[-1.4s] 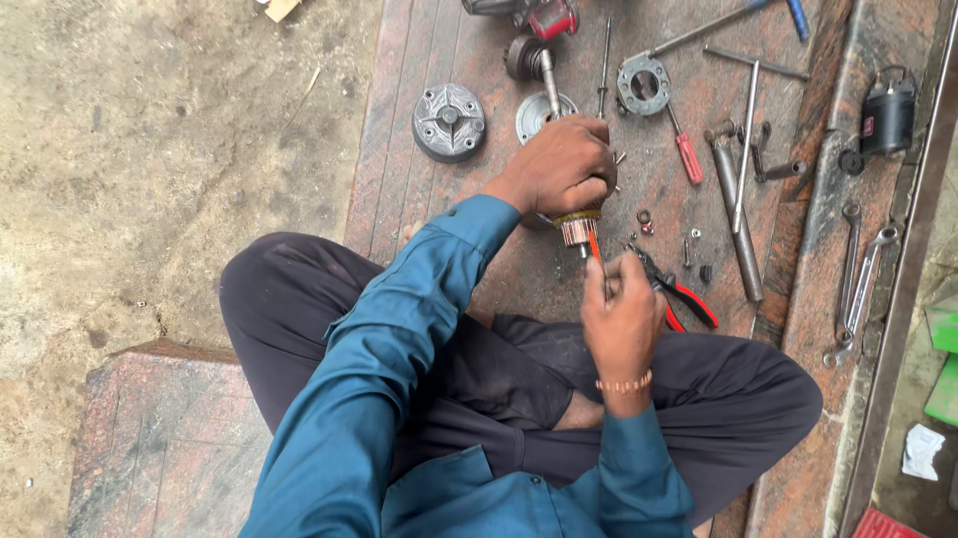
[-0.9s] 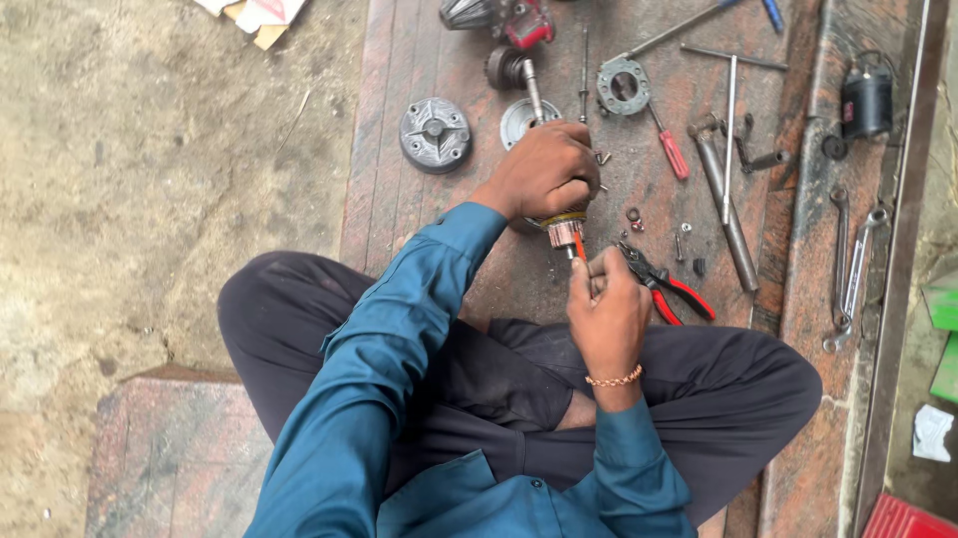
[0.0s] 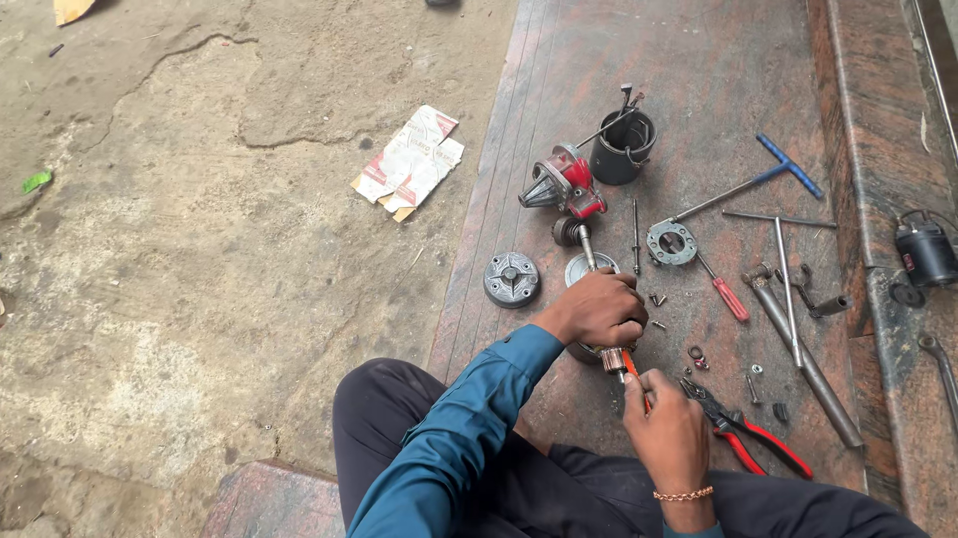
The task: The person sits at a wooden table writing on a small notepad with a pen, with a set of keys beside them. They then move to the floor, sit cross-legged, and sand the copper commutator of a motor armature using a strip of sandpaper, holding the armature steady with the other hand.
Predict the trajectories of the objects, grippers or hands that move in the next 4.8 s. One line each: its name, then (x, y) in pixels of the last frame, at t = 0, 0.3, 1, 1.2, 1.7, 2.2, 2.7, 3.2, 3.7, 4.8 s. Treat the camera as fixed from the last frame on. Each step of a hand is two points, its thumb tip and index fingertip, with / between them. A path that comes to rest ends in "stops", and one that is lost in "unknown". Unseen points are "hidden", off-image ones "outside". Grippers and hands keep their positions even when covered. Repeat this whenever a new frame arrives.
left hand: (632, 333)/(623, 325) (629, 337)/(623, 330) (636, 332)/(640, 326) (639, 330)/(643, 327) (641, 325)/(645, 325) (641, 323)/(643, 320) (642, 324)/(644, 321) (642, 324)/(645, 321) (640, 323)/(646, 323) (638, 329)/(628, 322)
right hand: (630, 378)/(643, 393) (643, 377)/(659, 403) (638, 392)/(647, 409) (639, 393)/(652, 414) (636, 386)/(651, 406) (634, 373)/(652, 392) (635, 373)/(652, 390) (635, 378)/(651, 395) (632, 374)/(647, 387) (643, 388)/(654, 408)

